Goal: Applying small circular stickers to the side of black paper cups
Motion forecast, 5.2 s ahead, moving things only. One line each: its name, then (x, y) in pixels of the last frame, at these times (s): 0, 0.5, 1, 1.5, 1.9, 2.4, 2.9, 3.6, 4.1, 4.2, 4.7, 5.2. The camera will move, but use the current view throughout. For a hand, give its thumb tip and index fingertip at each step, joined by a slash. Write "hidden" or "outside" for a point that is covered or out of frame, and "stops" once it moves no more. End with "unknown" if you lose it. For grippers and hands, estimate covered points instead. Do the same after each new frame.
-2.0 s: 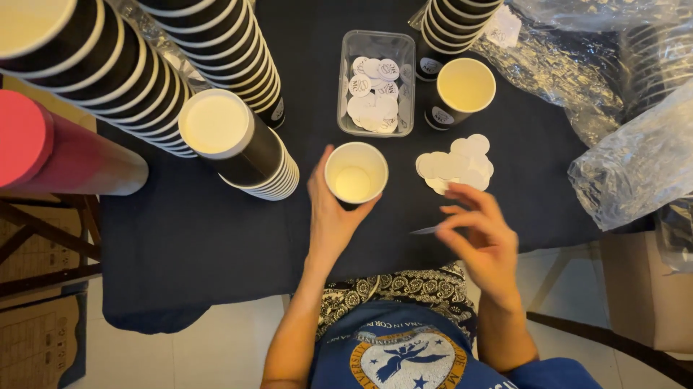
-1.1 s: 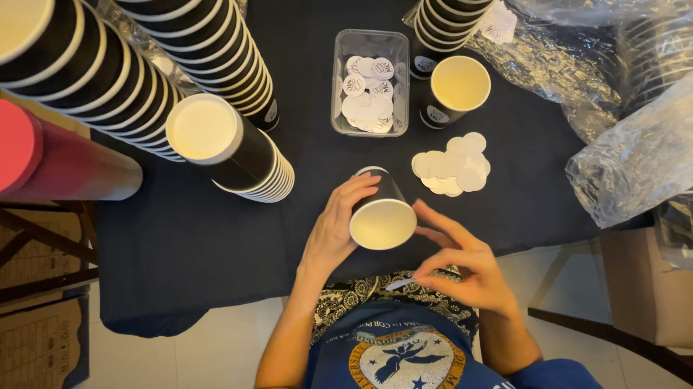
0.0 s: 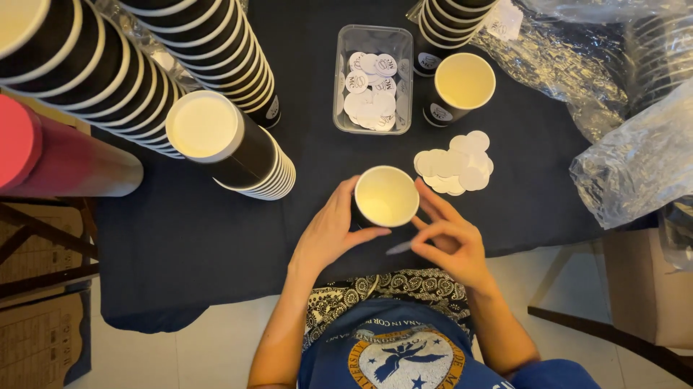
black paper cup: (384, 200) (378, 191) (379, 195) (380, 193) (384, 205) (423, 175) (498, 49) (463, 74) stops
round white logo sticker: (400, 247) (387, 210) (383, 210) (386, 208) (387, 217) (421, 199) (473, 78) hidden hidden hidden hidden hidden
short stack of upside-down black paper cups: (235, 149) (235, 149) (235, 149) (235, 149) (235, 149) (235, 149) (235, 149) (237, 137) (336, 191) (340, 191) (261, 149) (263, 152)
black paper cup: (221, 139) (221, 139) (221, 139) (221, 139) (221, 139) (221, 139) (221, 139) (221, 139) (372, 202) (378, 203) (404, 158) (370, 210)
left hand: (387, 236)/(364, 179) (376, 191)/(365, 162) (373, 190)/(372, 166) (391, 217)/(371, 169) (383, 214)/(376, 175) (386, 287)/(419, 273) unknown
right hand: (410, 246)/(414, 245) (401, 214)/(403, 211) (400, 215)/(402, 205) (390, 213)/(402, 204) (395, 208)/(417, 179) (407, 198)/(443, 150) (458, 62)/(564, 17) (259, 169)/(277, 77) (350, 232)/(392, 174) (360, 233)/(406, 178) (421, 166)/(436, 127) (384, 144)/(365, 162)

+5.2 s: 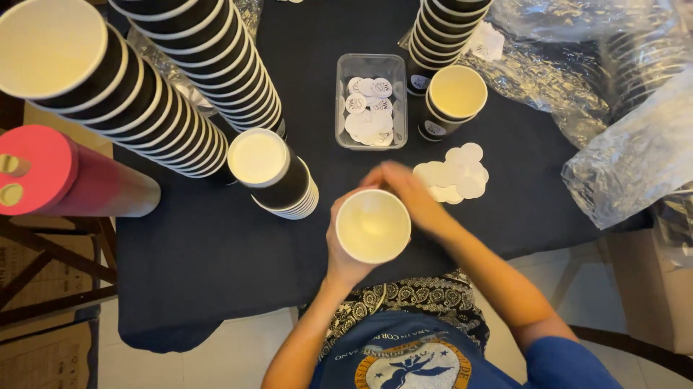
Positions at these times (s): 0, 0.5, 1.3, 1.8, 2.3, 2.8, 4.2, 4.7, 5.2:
black paper cup: (372, 226) (380, 210) (368, 187) stops
round white logo sticker: hidden hidden (416, 212) (406, 250) (416, 255) (410, 259) (403, 247) (406, 245) (400, 235)
left hand: (403, 248)/(357, 192) (381, 216)/(364, 186) (381, 245)/(344, 216) (402, 252)/(398, 240) (406, 268)/(408, 261) (409, 271)/(405, 264) (387, 248)/(386, 244) (391, 247)/(390, 243) (393, 241)/(391, 235)
right hand: (383, 164)/(366, 181) (362, 141)/(361, 122) (415, 220)/(424, 217) (400, 268)/(412, 250) (418, 252)/(421, 238) (396, 287)/(402, 251) unknown

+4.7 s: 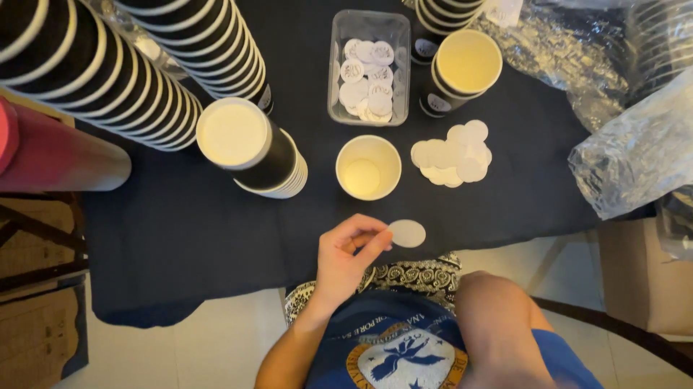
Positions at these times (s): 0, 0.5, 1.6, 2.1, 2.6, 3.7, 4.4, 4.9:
round white logo sticker: (406, 233) (401, 224) (398, 236) (401, 234) (406, 225) (399, 214) (404, 217) (404, 221)
left hand: (389, 236)/(388, 231) (392, 230)/(391, 223) (399, 244)/(395, 233) (402, 242)/(399, 236) (392, 233)/(392, 232) (402, 232)/(386, 216) (386, 226)/(382, 222) (388, 228)/(388, 227)

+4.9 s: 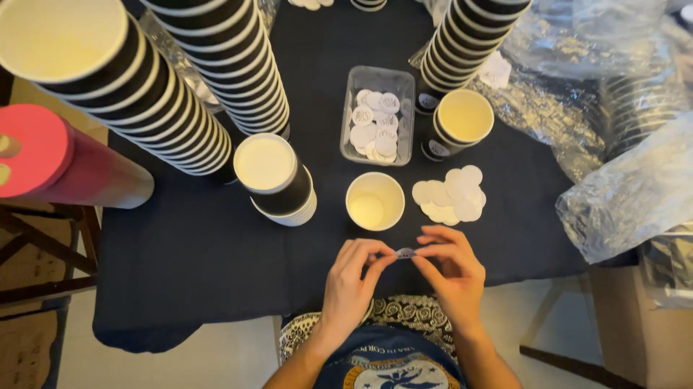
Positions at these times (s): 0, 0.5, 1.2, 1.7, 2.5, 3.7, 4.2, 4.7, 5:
black paper cup: (375, 202) (375, 202) (375, 202) (373, 198) (370, 163) (366, 171) (364, 168) (361, 164) (372, 162)
round white logo sticker: (405, 253) (407, 251) (415, 243) (405, 239) (386, 181) (410, 180) (415, 173) (394, 170) (399, 214)
left hand: (390, 258)/(390, 257) (390, 260)/(391, 260) (370, 235)/(352, 217) (397, 224)/(357, 179) (349, 146)/(352, 131) (350, 156)/(363, 143) (351, 166)/(359, 153) (344, 157)/(357, 147) (383, 196)/(357, 143)
right hand: (417, 258)/(419, 251) (411, 254)/(418, 238) (429, 245)/(431, 245) (413, 243)/(419, 241) (397, 179)/(401, 173) (416, 179)/(425, 176) (423, 174)/(433, 173) (406, 167)/(413, 165) (405, 207)/(416, 202)

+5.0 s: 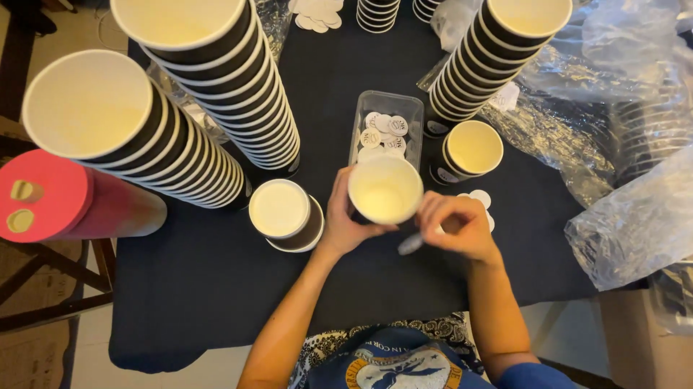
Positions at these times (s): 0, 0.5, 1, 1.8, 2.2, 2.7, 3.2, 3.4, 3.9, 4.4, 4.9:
black paper cup: (384, 192) (406, 214) (401, 214) (380, 187) (381, 188) (385, 191) (386, 191) (386, 193) (393, 199) (402, 192) (408, 215)
round white logo sticker: (410, 244) (425, 291) (419, 300) (406, 220) (393, 208) (392, 202) (394, 201) (394, 206) (397, 217) hidden hidden
left hand: (394, 223)/(368, 169) (404, 233)/(401, 190) (396, 226)/(395, 197) (370, 189)/(376, 167) (369, 186)/(379, 170) (373, 190)/(385, 171) (374, 191)/(386, 171) (378, 197)/(385, 173) (381, 219)/(394, 180) (395, 226)/(383, 171) (403, 222)/(402, 186)
right hand: (417, 238)/(427, 232) (429, 286)/(433, 278) (424, 296)/(427, 288) (419, 214)/(424, 210) (406, 203)/(410, 197) (405, 197)/(408, 192) (402, 198)/(410, 190) (396, 200)/(426, 171) (391, 213)/(418, 149) (401, 223)/(419, 178) (414, 226)/(427, 194)

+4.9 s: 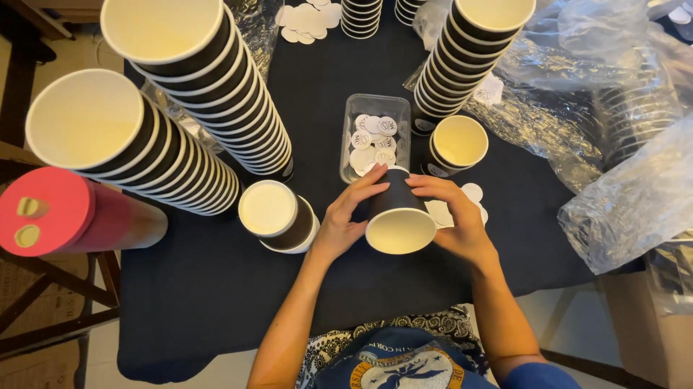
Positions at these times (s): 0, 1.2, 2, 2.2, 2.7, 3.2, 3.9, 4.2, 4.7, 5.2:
short stack of upside-down black paper cups: (279, 217) (279, 217) (285, 206) (335, 225) (289, 214) (282, 206) stops
black paper cup: (397, 212) (424, 179) (461, 138) stops
black paper cup: (274, 213) (274, 213) (282, 203) (341, 224) (438, 244) (390, 255) (354, 211) (363, 201) stops
left hand: (394, 220)/(391, 184) (392, 225)/(370, 170) (326, 216)/(252, 203) (347, 225)/(300, 204) (321, 220)/(267, 203) (402, 287)/(341, 242) (385, 231)/(337, 204) (378, 223)/(340, 191) (371, 219)/(335, 190) (375, 219)/(342, 190)
right hand: (406, 223)/(415, 190) (417, 214)/(446, 160) (413, 208)/(463, 151) (333, 267)/(369, 182) (418, 274)/(464, 207) (429, 243)/(407, 224) (412, 226)/(417, 204) (427, 225)/(430, 211) (386, 157)/(380, 157) (382, 164)/(372, 153)

